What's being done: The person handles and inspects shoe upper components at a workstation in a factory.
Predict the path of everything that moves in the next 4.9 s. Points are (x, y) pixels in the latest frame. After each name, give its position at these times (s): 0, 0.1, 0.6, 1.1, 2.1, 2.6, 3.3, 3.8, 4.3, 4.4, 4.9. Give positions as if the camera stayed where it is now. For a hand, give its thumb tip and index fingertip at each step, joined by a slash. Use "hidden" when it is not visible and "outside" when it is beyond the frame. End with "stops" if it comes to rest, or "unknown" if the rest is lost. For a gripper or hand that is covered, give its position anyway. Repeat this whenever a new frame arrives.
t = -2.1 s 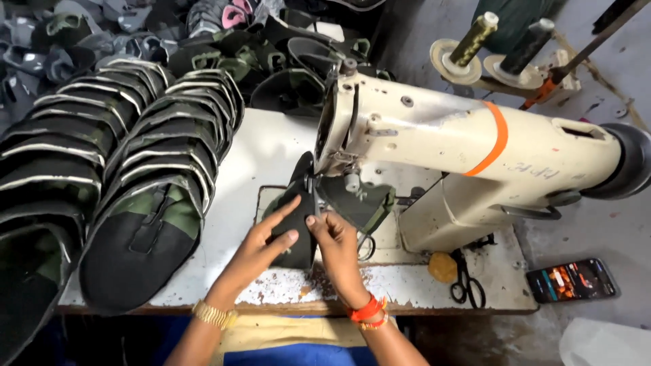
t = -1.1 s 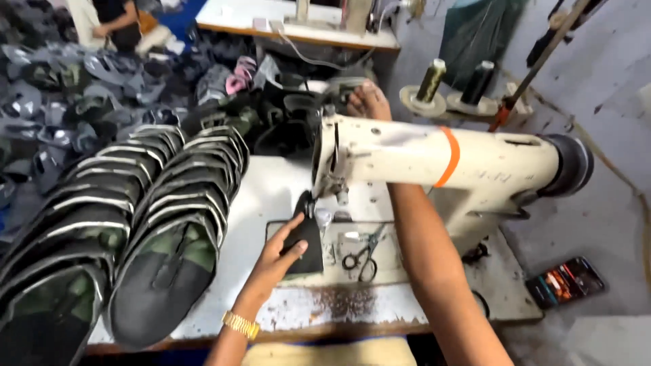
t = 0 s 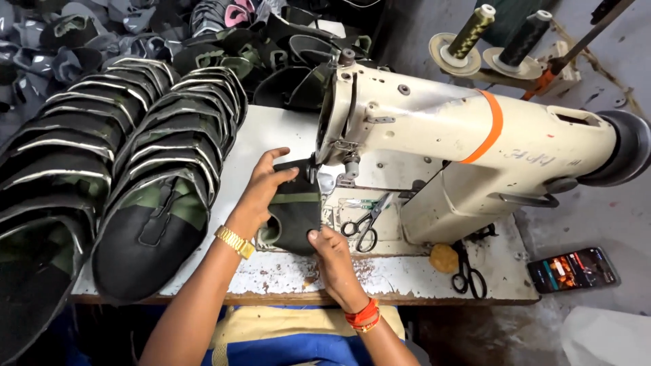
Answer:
black and green shoe upper: (293, 206) (292, 204) (278, 196) (276, 204) (364, 188) (364, 188) (364, 188) (364, 188) (364, 188) (364, 188) (333, 112)
black and green shoe upper: (150, 237) (150, 237) (150, 237) (150, 237) (128, 236) (251, 233) (283, 204) (295, 187) (304, 201) (304, 198) (301, 194)
left hand: (296, 171)/(291, 150) (295, 167)/(291, 147) (254, 179)/(257, 164) (286, 184)/(271, 168) (178, 170)/(179, 167) (242, 306)/(243, 270) (323, 244)/(298, 205) (308, 225)/(305, 186) (306, 228)/(311, 193) (305, 225)/(308, 190) (303, 213)/(303, 180)
right hand: (312, 234)/(310, 245) (303, 235)/(293, 230) (298, 206)/(291, 210) (301, 202)/(299, 219) (287, 250)/(287, 249) (311, 247)/(278, 239) (318, 209)/(316, 220) (321, 203)/(318, 215) (324, 215)/(329, 232) (327, 212)/(333, 231) (344, 144)/(340, 139)

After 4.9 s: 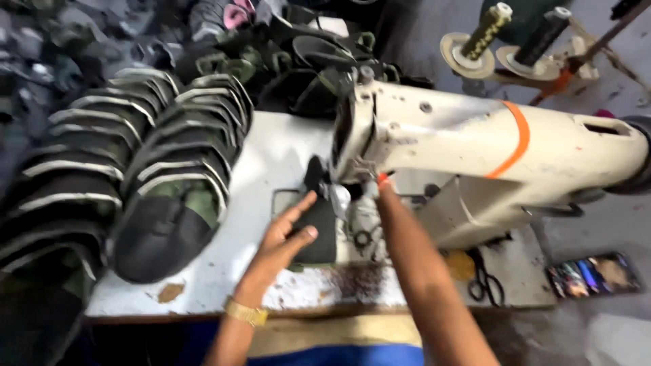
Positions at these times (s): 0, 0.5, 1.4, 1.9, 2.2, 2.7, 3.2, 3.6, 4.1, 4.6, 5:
black and green shoe upper: (341, 127) (345, 42) stops
black and green shoe upper: (313, 219) (309, 223) (297, 230) (297, 210) (296, 243) (301, 205) (289, 202) stops
black and green shoe upper: (165, 230) (165, 230) (165, 230) (165, 230) (165, 230) (165, 230) (151, 230) (148, 255) (123, 261) (262, 258) (282, 252)
left hand: (315, 236)/(313, 201) (314, 247)/(308, 205) (302, 189)/(296, 167) (264, 205)/(258, 182) (293, 219)/(283, 205) (315, 177)/(299, 151) (197, 165)/(185, 165) (216, 177)/(197, 169) (197, 212)/(191, 200) (231, 325)/(228, 297) (327, 306)/(277, 261)
right hand: (352, 159)/(347, 153) (385, 171)/(378, 170) (313, 253)/(300, 251) (316, 228)/(308, 228) (313, 229)/(315, 243) (321, 241)/(308, 250) (289, 284)/(290, 280) (286, 278)/(291, 275) (284, 277)/(286, 272) (309, 297)/(288, 267) (321, 257)/(308, 262)

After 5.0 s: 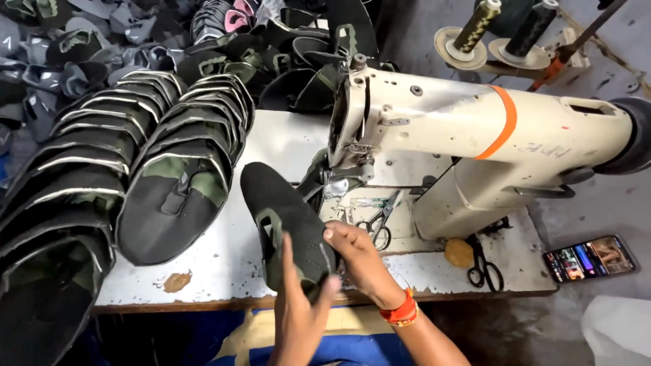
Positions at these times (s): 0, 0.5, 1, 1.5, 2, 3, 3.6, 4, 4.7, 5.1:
black and green shoe upper: (325, 178) (325, 178) (325, 178) (338, 166) (321, 60) stops
black and green shoe upper: (290, 229) (309, 196) (316, 195) (305, 198) (311, 198) (294, 209) (294, 226) (293, 194) stops
black and green shoe upper: (43, 293) (43, 293) (43, 293) (43, 293) (43, 293) (43, 293) (43, 293) (43, 293) (12, 317) outside
left hand: (335, 280)/(285, 239) (324, 227)/(314, 190) (313, 209)/(312, 178) (307, 206)/(308, 180) (313, 219)/(306, 176) (298, 165)/(293, 156) (291, 201)/(277, 178) (309, 169)/(290, 143) (1, 241)/(7, 242) (0, 272)/outside
right hand: (327, 234)/(314, 240) (335, 203)/(328, 210) (338, 193)/(336, 205) (351, 146)/(349, 141) (370, 175)/(368, 177) (309, 236)/(298, 226) (310, 213)/(309, 227) (311, 226)/(310, 238) (263, 275)/(264, 274) (258, 275)/(258, 271)

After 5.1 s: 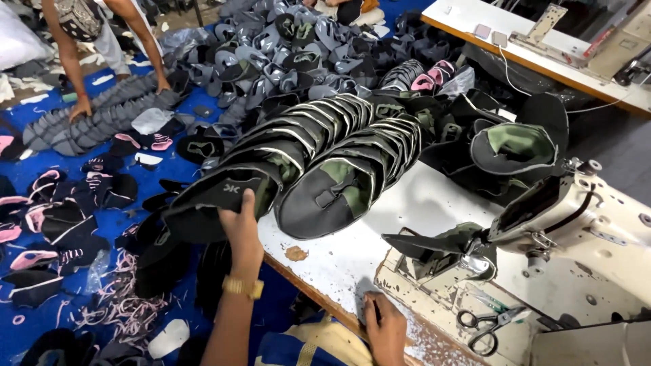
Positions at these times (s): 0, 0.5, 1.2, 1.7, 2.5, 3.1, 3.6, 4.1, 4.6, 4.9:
black and green shoe upper: (439, 247) (439, 247) (439, 247) (439, 247) (473, 220) (488, 141) stops
black and green shoe upper: (216, 203) (403, 281) (434, 276) (445, 271) (441, 278) (445, 272) (429, 287) (420, 274) (422, 291) (423, 283)
left hand: (246, 192)/(238, 184) (365, 336)/(374, 297) (463, 319)/(448, 269) (458, 286)/(462, 254) (455, 280)/(461, 259) (456, 294)/(463, 249) (463, 282)/(472, 244) (451, 242)/(445, 225) (446, 273)/(439, 251) (447, 262)/(438, 240)
right hand: (369, 300)/(369, 297) (455, 328)/(431, 296) (463, 295)/(460, 296) (467, 287)/(466, 286) (494, 250)/(496, 242) (566, 233)/(559, 214) (412, 334)/(411, 326) (448, 304)/(439, 300) (455, 292)/(447, 301) (451, 295)/(445, 303)

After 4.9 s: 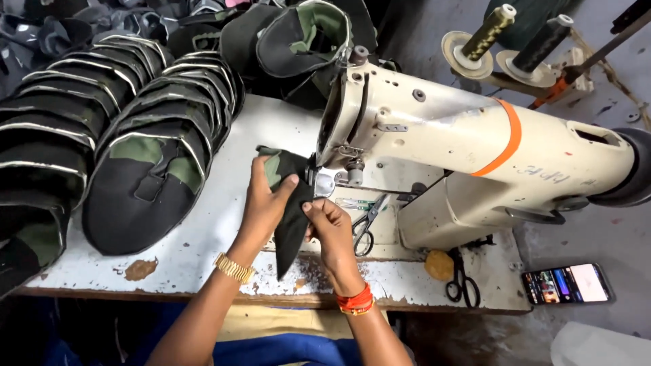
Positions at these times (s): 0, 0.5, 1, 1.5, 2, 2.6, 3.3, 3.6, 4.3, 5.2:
black and green shoe upper: (289, 205) (291, 173) (291, 173) (291, 173) (291, 173) (291, 173) (380, 183) (339, 163) (375, 32) (375, 32)
black and green shoe upper: (27, 242) (27, 242) outside (199, 227) (287, 210) (302, 189) (303, 206) (297, 201) (298, 205) (289, 211)
left hand: (294, 179)/(280, 160) (266, 151)/(241, 114) (23, 159)/(10, 159) (182, 298)/(191, 288) (340, 309)/(293, 244) (309, 222)/(307, 181) (302, 212)/(307, 184) (299, 209)/(305, 180) (300, 231)/(296, 180) (296, 166)/(290, 152)
right hand: (308, 208)/(305, 217) (265, 256)/(261, 249) (254, 248)/(252, 241) (276, 254)/(247, 243) (319, 215)/(317, 226) (322, 202)/(318, 214) (358, 173)/(348, 180) (365, 134)/(357, 132) (346, 217)/(336, 221) (306, 229)/(298, 231)

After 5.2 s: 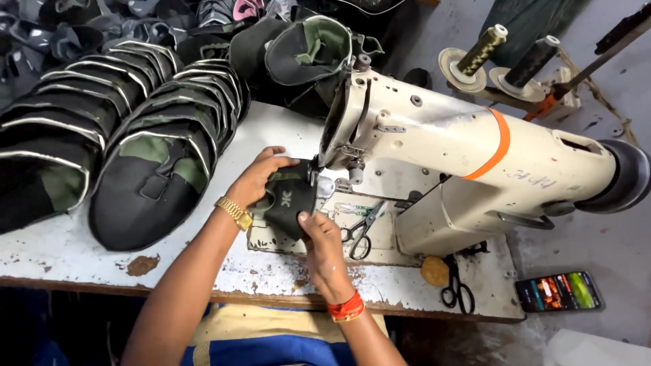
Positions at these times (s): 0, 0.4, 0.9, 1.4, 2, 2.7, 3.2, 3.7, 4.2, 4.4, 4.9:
black and green shoe upper: (287, 199) (285, 180) (279, 205) (288, 191) (366, 167) (366, 167) (366, 167) (366, 167) (366, 167) (388, 183) (350, 82)
black and green shoe upper: (148, 190) (148, 190) (148, 190) (148, 190) (129, 190) (271, 212) (308, 193) (306, 197) (310, 200) (305, 204) (294, 208)
left hand: (293, 161)/(288, 149) (289, 185)/(278, 167) (291, 164)/(281, 158) (312, 159)/(307, 125) (189, 125)/(187, 123) (222, 283)/(188, 260) (316, 233)/(294, 187) (311, 219)/(302, 178) (308, 211)/(313, 181) (305, 205)/(311, 180) (298, 206)/(303, 183)
right hand: (302, 215)/(295, 218) (308, 194)/(306, 210) (304, 205)/(299, 221) (284, 253)/(283, 254) (285, 245)/(286, 251) (302, 233)/(288, 237) (318, 199)/(313, 214) (318, 196)/(324, 216) (323, 195)/(316, 210) (354, 172)/(348, 193) (366, 96)/(365, 81)

